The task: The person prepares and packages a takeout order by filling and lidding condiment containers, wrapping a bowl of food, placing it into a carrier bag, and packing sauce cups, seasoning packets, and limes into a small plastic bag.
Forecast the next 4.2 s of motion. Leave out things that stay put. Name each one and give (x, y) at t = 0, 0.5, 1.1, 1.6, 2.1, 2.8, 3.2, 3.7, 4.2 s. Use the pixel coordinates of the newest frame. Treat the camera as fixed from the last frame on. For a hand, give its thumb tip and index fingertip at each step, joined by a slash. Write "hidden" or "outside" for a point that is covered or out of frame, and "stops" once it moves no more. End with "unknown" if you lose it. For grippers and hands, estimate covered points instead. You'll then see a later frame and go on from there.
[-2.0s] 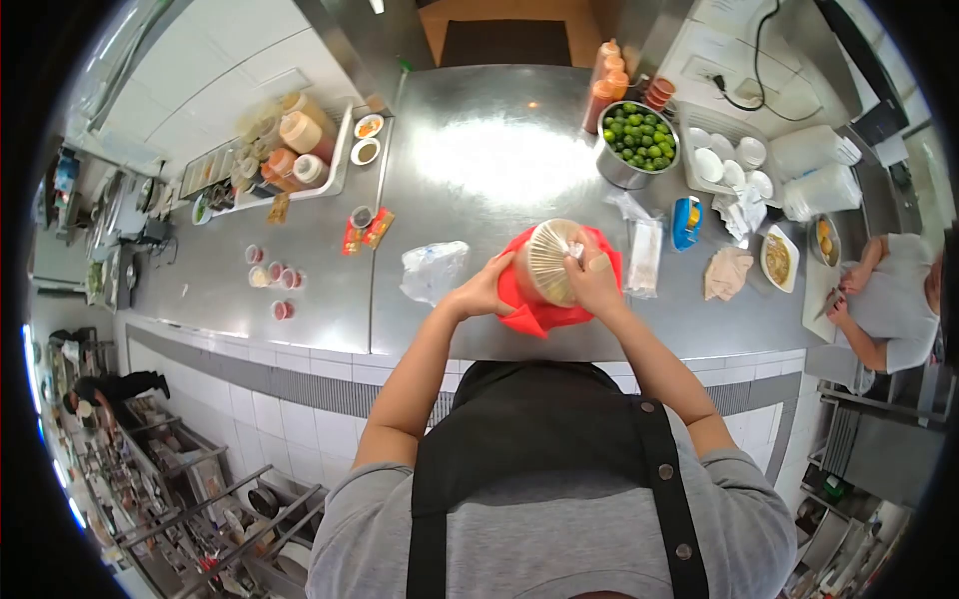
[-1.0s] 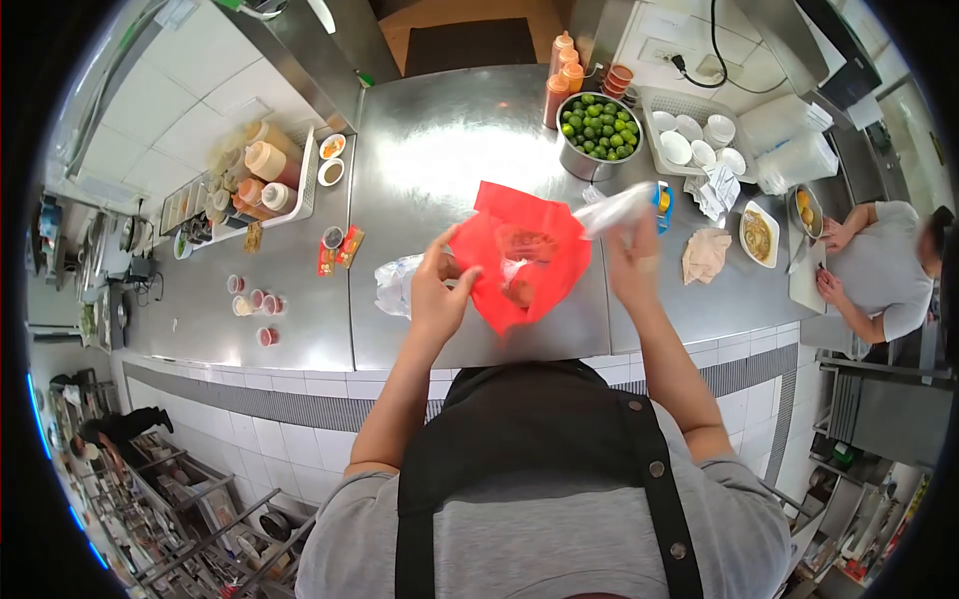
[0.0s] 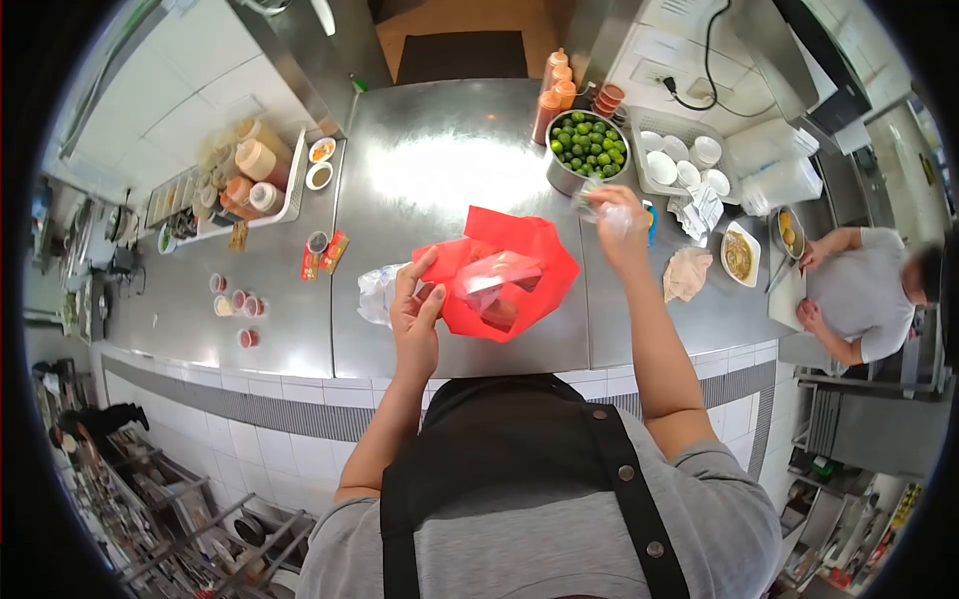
red carrier bag: (502, 276) (516, 270) (510, 273) (499, 277) (498, 270) (515, 268) (516, 268) (477, 158) (478, 162)
small knotted condiment bag: (602, 211) (506, 294) (506, 294) hidden hidden hidden hidden hidden hidden
white paper receipt: hidden hidden (843, 156) (488, 288) (487, 271) (487, 271) hidden hidden hidden
left hand: (436, 284)/(431, 252) (468, 270)/(447, 221) (475, 292)/(450, 239) (454, 303)/(425, 232) (466, 305)/(438, 233) (415, 288)/(391, 268) (522, 315)/(487, 256) (454, 207)/(424, 161) (345, 309)/(313, 301)
right hand: (592, 218)/(587, 204) (740, 159)/(746, 157) (840, 161)/(838, 152) (523, 293)/(510, 286) (504, 265)/(495, 248) (574, 266)/(576, 252) (555, 282)/(564, 264) (503, 192)/(507, 177) (537, 301)/(540, 274)

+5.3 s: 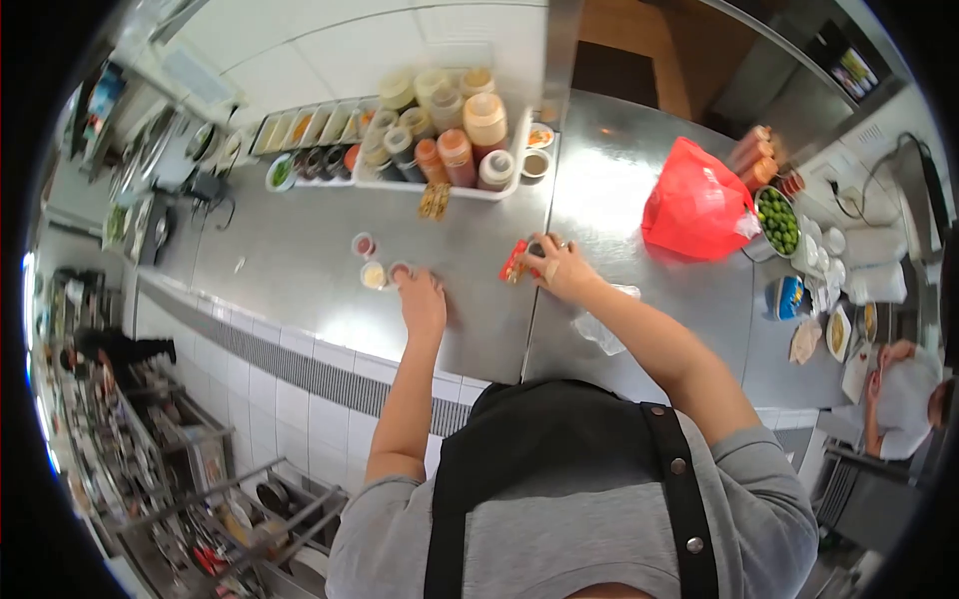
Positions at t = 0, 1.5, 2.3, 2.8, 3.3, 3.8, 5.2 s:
crumpled clear plastic bag: (605, 325) (605, 325) (739, 333) (751, 292) stops
red and gold seasoning packets: (515, 264) (676, 298) stops
dark sauce cup: (536, 250) (708, 282) stops
red sauce cup: hidden hidden (574, 294) (665, 303) hidden hidden hidden
left hand: (438, 287)/(428, 273) (446, 264)/(400, 246) (596, 320)/(579, 286) (480, 274)/(443, 259) (379, 260)/(358, 261) (361, 234)/(345, 222) (699, 355)/(712, 332)
right hand: (541, 282)/(520, 256) (764, 308)/(762, 310) (713, 352)/(733, 325) (709, 327)/(727, 297) (652, 322)/(650, 290) (670, 344)/(658, 321) (730, 350)/(730, 340)

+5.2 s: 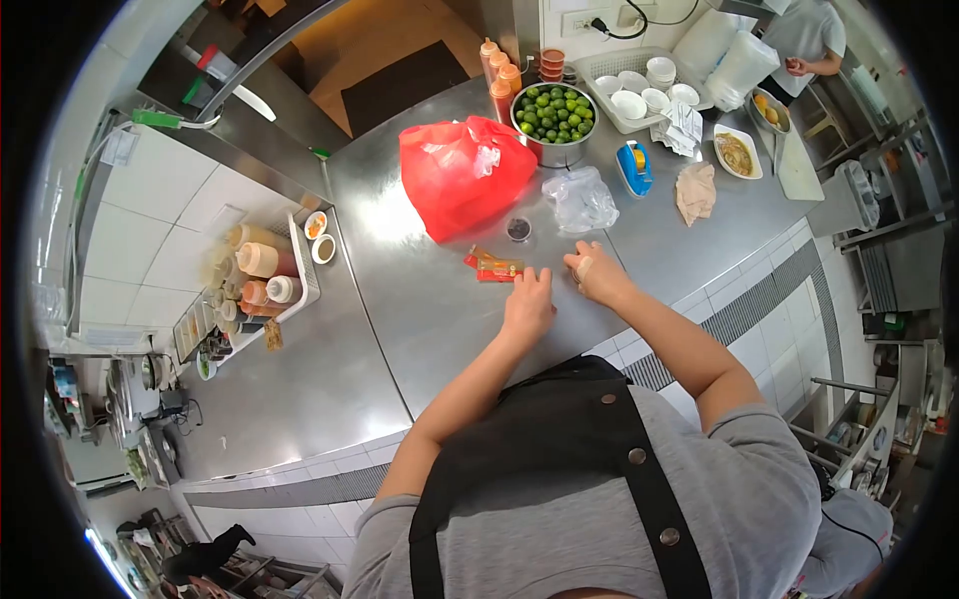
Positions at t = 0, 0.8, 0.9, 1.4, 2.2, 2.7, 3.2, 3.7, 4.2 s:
small clear plastic bag: hidden hidden hidden hidden (776, 31) (672, 203) (655, 269) (635, 290) (623, 302)
white dish of food: (736, 153) (736, 153) (736, 153) (736, 153) (736, 153) (736, 153) (729, 157) (728, 146) (707, 150)
left hand: (547, 304)/(542, 277) (542, 268)/(537, 195) (534, 268)/(529, 189) (597, 289)/(602, 267) (639, 264)/(641, 249) (671, 231)/(671, 206) (652, 290)/(651, 272) (632, 315)/(634, 296) (622, 339)/(619, 306)
right hand: (580, 276)/(574, 267) (585, 280)/(589, 240) (596, 291)/(602, 252) (742, 153)/(751, 134) (799, 20)/(797, 21) (699, 208)/(687, 200) (755, 172)/(750, 176) (754, 165)/(747, 167) (740, 171)/(731, 172)

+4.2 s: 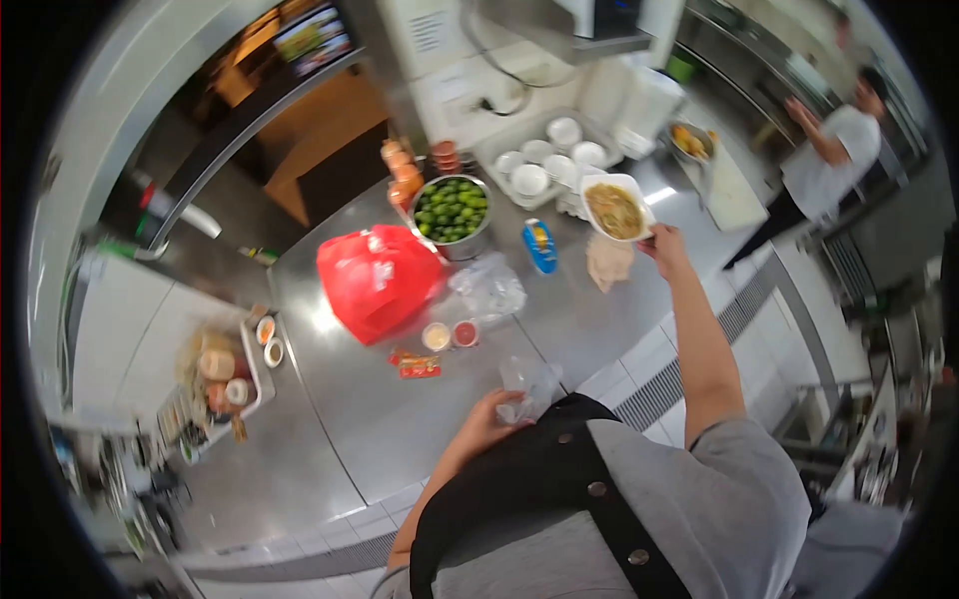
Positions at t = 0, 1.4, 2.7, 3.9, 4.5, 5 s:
small clear plastic bag: (526, 389) (529, 308) (425, 337) (426, 401) (437, 392) (446, 376)
cream sauce cup: (436, 337) (436, 337) hidden (422, 333) (401, 375) hidden
white dish of food: (616, 208) (678, 200) stops
left hand: (527, 424)/(523, 393) (517, 323)/(506, 303) (395, 352)/(397, 323) (406, 422)/(405, 398) (429, 401)/(418, 377) (455, 400)/(429, 365)
right hand: (651, 224)/(642, 226) (546, 318)/(552, 314) (473, 354)/(466, 351) (441, 343)/(427, 337) (415, 379)/(402, 367) (467, 393)/(451, 382)

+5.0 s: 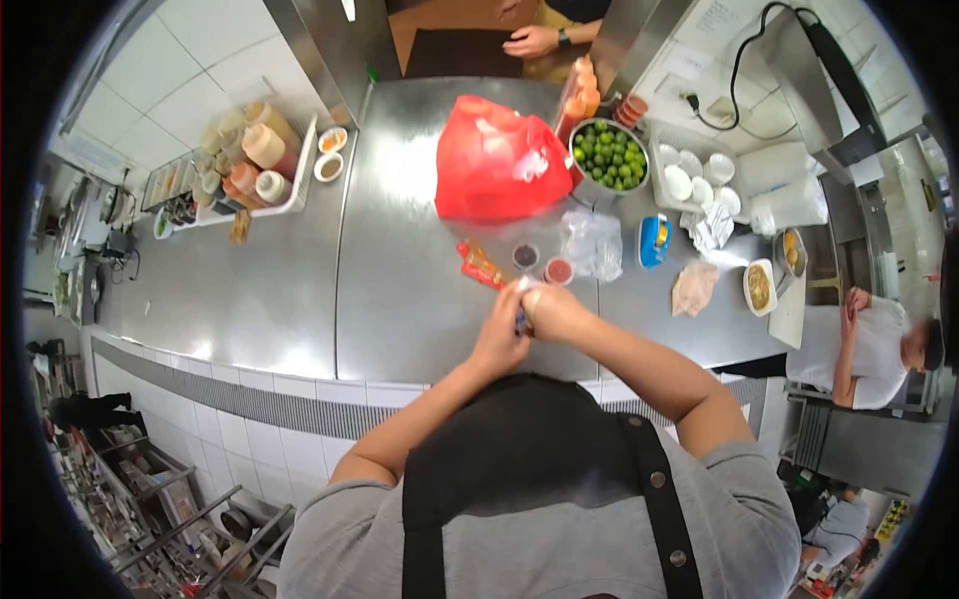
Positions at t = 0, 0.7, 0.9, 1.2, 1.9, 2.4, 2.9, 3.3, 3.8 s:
small clear plastic bag: (524, 299) (530, 317) (530, 313) (532, 328) (531, 325) (529, 325) (495, 316) (500, 320) (508, 325)
red sauce cup: (559, 271) (559, 271) (559, 271) (559, 271) (565, 285) (572, 271) (510, 309) (510, 317) (509, 327)
left hand: (522, 329)/(523, 281) (524, 355)/(526, 301) (518, 351)/(524, 304) (512, 341)/(514, 311) (501, 323)/(517, 305) (499, 325)/(514, 305) (506, 328)/(508, 301) (502, 329)/(504, 299) (495, 337)/(509, 303)
right hand: (528, 326)/(519, 308) (533, 344)/(523, 335) (530, 336)/(521, 329) (547, 318)/(536, 313) (555, 300)/(562, 268) (563, 283)/(571, 253) (508, 322)/(517, 299) (504, 325)/(505, 302) (515, 323)/(520, 323)

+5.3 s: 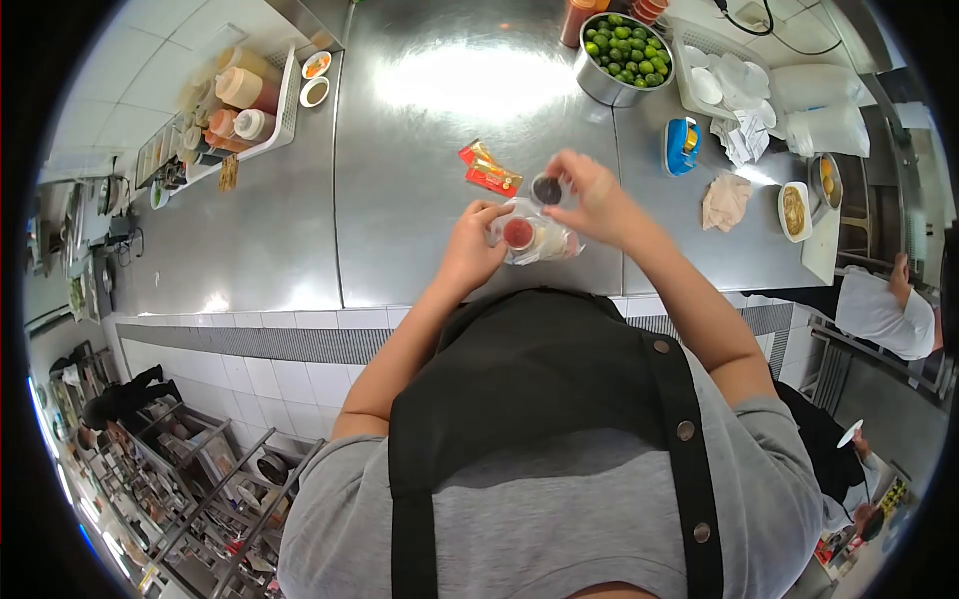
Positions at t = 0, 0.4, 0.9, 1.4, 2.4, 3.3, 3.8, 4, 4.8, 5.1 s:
small clear plastic bag: (536, 237) (529, 231) (522, 235) (514, 230) (519, 230) (532, 224) (537, 249) (530, 245) (535, 216) (530, 211)
red and gold seasoning packets: (489, 169) (489, 169) (489, 169) (489, 169) (489, 169) (489, 169) (491, 179) (512, 172) (545, 216) hidden
dark sauce cup: (547, 190) (518, 231) (511, 237) (500, 230) (512, 229) hidden hidden hidden hidden hidden
left hand: (501, 240)/(513, 209) (514, 240)/(516, 211) (512, 238)/(512, 218) (504, 230)/(498, 214) (483, 238)/(496, 205) (498, 241)/(526, 208) (493, 267)/(532, 237) (494, 260)/(524, 228) (511, 202)/(539, 182) (521, 206)/(553, 184)
right hand: (549, 209)/(546, 175) (545, 227)/(558, 200) (531, 250)/(541, 218) (527, 241)/(532, 217) (560, 230)/(559, 214) (529, 254)/(521, 247) (482, 165)/(457, 144) (506, 163)/(498, 145) (557, 224)/(561, 216) (547, 219)/(547, 220)

